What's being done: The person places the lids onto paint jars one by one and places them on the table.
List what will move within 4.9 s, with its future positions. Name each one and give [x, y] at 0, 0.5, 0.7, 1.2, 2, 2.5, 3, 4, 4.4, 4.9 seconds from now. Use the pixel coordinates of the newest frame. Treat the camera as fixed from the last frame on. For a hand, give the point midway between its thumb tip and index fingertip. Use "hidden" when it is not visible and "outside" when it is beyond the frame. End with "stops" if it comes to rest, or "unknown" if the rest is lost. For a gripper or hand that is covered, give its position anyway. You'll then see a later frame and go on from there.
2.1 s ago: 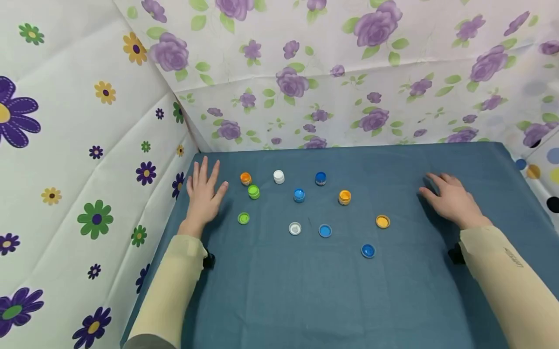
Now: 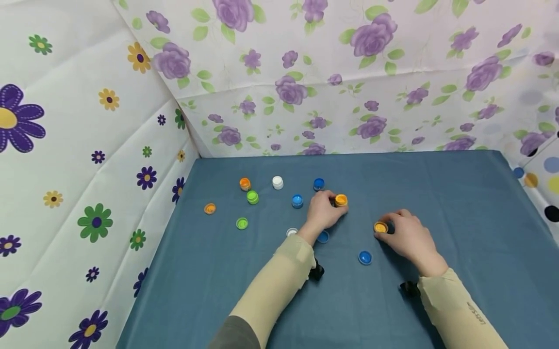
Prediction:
yellow paint jar: [341, 202] [330, 200] [325, 205] [322, 207] [333, 215] [332, 216] [333, 218] [334, 219] [334, 220] [338, 223]
yellow jar lid: [381, 228] [379, 224] [381, 223] [378, 211] [349, 216] [342, 215] [343, 218] [343, 219] [343, 221] [348, 224]
left hand: [337, 202] [329, 202] [326, 207] [320, 204] [326, 214] [327, 214] [328, 213] [330, 215] [329, 216] [334, 220]
right hand: [372, 228] [369, 223] [370, 220] [367, 208] [345, 215] [336, 216] [334, 217] [336, 218] stops

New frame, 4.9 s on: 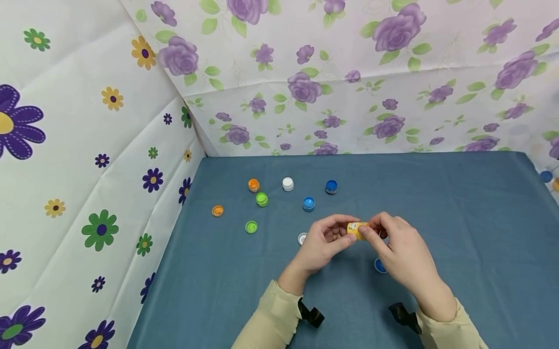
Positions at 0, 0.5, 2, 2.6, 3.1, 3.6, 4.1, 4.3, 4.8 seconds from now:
yellow paint jar: [355, 230] [347, 224] [355, 228] [354, 228] [352, 226] [352, 226] [355, 221] [361, 212] [365, 200]
yellow jar lid: [365, 231] [358, 223] [366, 228] [363, 228] [361, 227] [359, 221] [357, 219] [363, 208] [366, 196]
left hand: [351, 227] [343, 220] [353, 224] [354, 225] [352, 224] [349, 223] [360, 219] [364, 211] [366, 200]
right hand: [357, 228] [351, 223] [356, 226] [356, 228] [353, 224] [369, 213] [395, 216] [398, 218] [400, 221]

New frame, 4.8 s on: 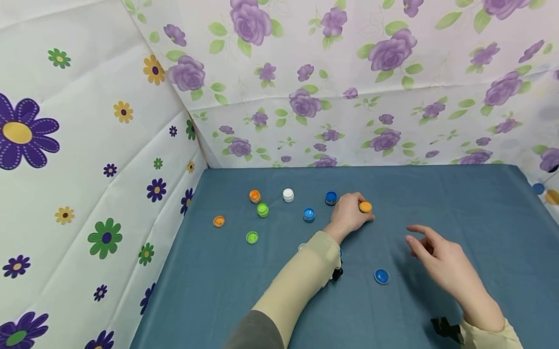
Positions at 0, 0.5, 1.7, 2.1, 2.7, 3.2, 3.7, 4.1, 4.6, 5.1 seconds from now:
left hand: [365, 210] [364, 210] [349, 198] [307, 203] [304, 212] [306, 212] [304, 213] [300, 211] [300, 215] [298, 218]
right hand: [398, 230] [397, 233] [394, 239] [389, 243] [386, 244] [388, 244] [388, 245] [382, 245] [355, 248] [341, 256]

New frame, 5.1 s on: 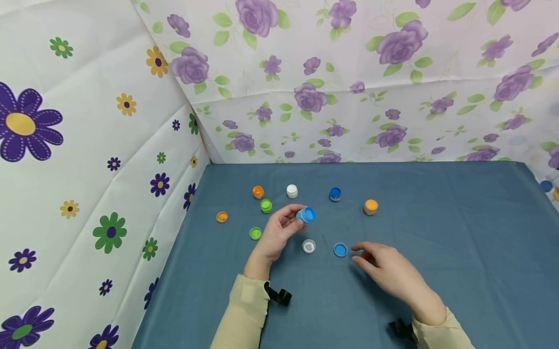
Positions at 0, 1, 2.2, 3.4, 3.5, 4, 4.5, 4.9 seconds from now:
light blue paint jar: [306, 215] [310, 219] [325, 226] [327, 232] stops
light blue jar lid: [340, 250] [340, 253] [346, 228] [338, 233] stops
left hand: [303, 214] [307, 216] [321, 223] [323, 230] stops
right hand: [346, 253] [331, 253] [334, 228] [332, 232] [332, 233] [331, 235] [358, 216] [341, 235]

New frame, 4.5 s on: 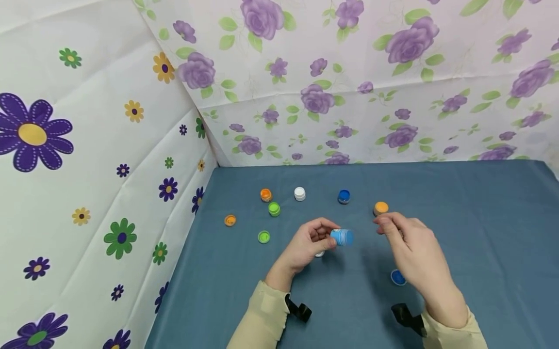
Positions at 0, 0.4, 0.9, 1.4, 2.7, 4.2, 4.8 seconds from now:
light blue paint jar: [338, 237] [340, 238] [341, 240] [340, 240] [339, 245] [345, 242] [377, 232]
light blue jar lid: [348, 237] [350, 239] [351, 241] [351, 241] [348, 244] [349, 239] [380, 229]
left hand: [334, 233] [335, 235] [337, 239] [338, 238] [336, 249] [345, 242] [374, 230]
right hand: [368, 220] [350, 239] [344, 243] [343, 235] [343, 247] [387, 231] [405, 236]

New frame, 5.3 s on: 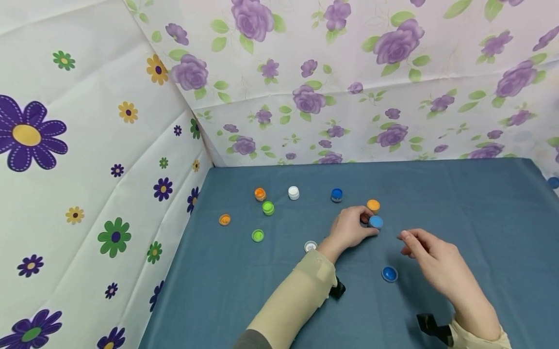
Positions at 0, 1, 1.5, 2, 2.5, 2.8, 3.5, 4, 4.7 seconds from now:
dark blue paint jar: [336, 196] [336, 196] [336, 195] [335, 194] [336, 196] [327, 202] [323, 209] [327, 218] [329, 219]
left hand: [371, 222] [335, 195] [334, 193] [333, 193] [335, 194] [327, 198] [320, 209] [323, 217] [325, 218]
right hand: [392, 233] [393, 237] [391, 238] [388, 241] [382, 244] [380, 246] [379, 256] [372, 266] [376, 271]

